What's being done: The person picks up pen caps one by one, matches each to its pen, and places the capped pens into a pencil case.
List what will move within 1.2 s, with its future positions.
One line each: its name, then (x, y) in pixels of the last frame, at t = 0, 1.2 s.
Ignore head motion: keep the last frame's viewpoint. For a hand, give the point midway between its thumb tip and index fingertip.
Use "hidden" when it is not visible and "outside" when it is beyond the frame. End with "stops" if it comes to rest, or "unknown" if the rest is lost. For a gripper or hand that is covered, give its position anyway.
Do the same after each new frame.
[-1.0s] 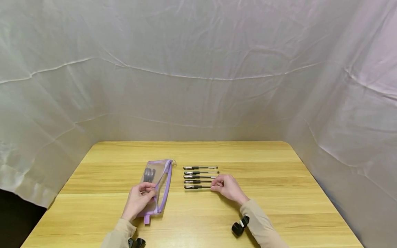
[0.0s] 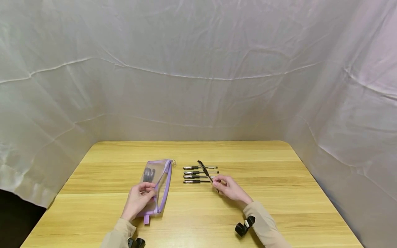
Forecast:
black gel pen: (209, 176) (200, 180)
right hand: (213, 185) (199, 185)

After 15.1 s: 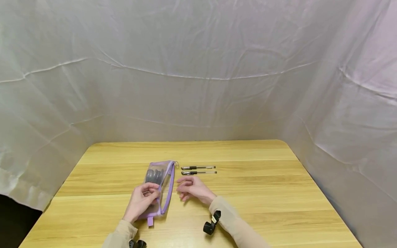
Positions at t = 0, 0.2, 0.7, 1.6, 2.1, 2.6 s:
right hand: (179, 186) (189, 181) (207, 169) (208, 172) stops

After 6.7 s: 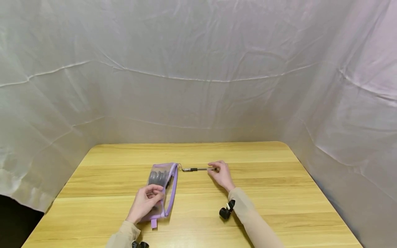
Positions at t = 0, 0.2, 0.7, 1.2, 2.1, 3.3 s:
black gel pen: (200, 169) (200, 169) (200, 169) (200, 169) (200, 178) (201, 178)
right hand: (209, 168) (209, 169) (208, 169) (206, 170) (208, 179) (203, 185)

